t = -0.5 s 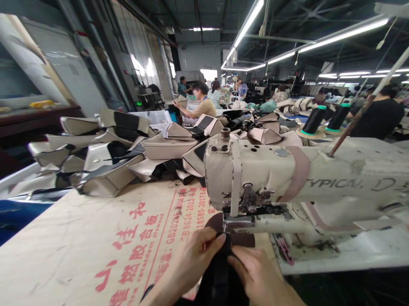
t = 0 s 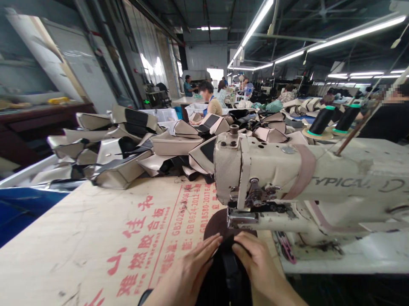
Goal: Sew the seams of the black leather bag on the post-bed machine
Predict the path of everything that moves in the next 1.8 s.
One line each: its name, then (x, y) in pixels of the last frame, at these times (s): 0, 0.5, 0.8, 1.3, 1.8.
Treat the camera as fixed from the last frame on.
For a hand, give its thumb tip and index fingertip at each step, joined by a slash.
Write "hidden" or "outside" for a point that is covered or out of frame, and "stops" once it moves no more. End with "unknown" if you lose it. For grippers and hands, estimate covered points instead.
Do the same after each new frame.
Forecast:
black and beige leather bag: (222, 277) (214, 280) (219, 278) (219, 274) (217, 272)
left hand: (210, 262)/(224, 240) (221, 252)/(226, 250) (221, 241)/(225, 232) (217, 244)/(231, 232) (221, 239)/(220, 246)
right hand: (234, 245)/(229, 247) (239, 249)/(233, 251) (236, 250)/(232, 254) (235, 246)/(230, 250) (234, 243)/(227, 233)

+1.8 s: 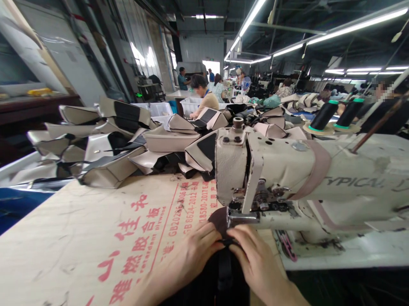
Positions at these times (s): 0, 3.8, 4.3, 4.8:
black and beige leather bag: (219, 279) (193, 282) (178, 260) (183, 247)
left hand: (222, 242)/(220, 249) (256, 262)/(250, 242) (231, 216)/(221, 207) (220, 210)/(224, 214)

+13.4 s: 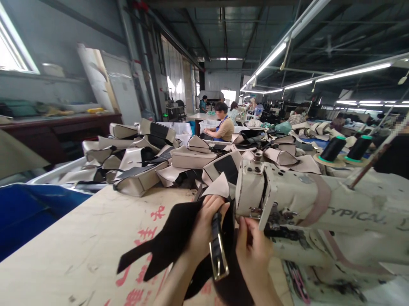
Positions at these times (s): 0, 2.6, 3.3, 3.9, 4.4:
black and beige leather bag: (198, 242) outside (234, 298) (244, 296) (241, 303)
left hand: (225, 206)/(225, 217) (178, 284)/(186, 276) (234, 250)/(235, 248) (236, 289)/(238, 261) (230, 273)/(241, 269)

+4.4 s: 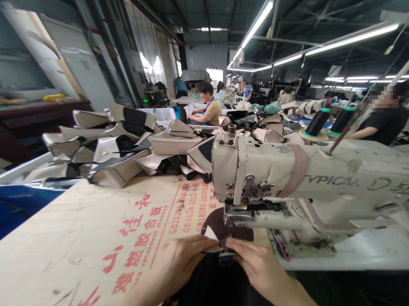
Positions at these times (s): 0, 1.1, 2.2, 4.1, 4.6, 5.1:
black and beige leather bag: (219, 279) (214, 294) (228, 285) (207, 246) (187, 248) (190, 261)
left hand: (207, 254)/(220, 248) (225, 242)/(217, 263) (217, 267)/(220, 271) (218, 201)/(219, 202) (211, 233)/(221, 232) (233, 212)/(213, 206)
right hand: (238, 255)/(224, 246) (231, 261)/(223, 257) (241, 255)/(232, 255) (227, 222)/(219, 227) unknown

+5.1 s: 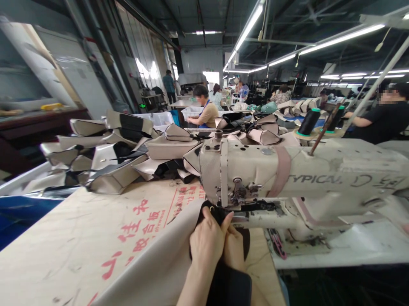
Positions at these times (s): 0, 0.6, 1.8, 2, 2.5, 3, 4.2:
black and beige leather bag: (185, 263) (194, 252) (188, 260) (187, 257) (189, 261) (189, 263) (191, 253)
left hand: (228, 214)/(209, 209) (216, 213)/(211, 213) (216, 210)/(213, 212) (216, 209)/(212, 212) (217, 210)/(213, 212) (218, 210)/(214, 214) (214, 204)/(212, 207)

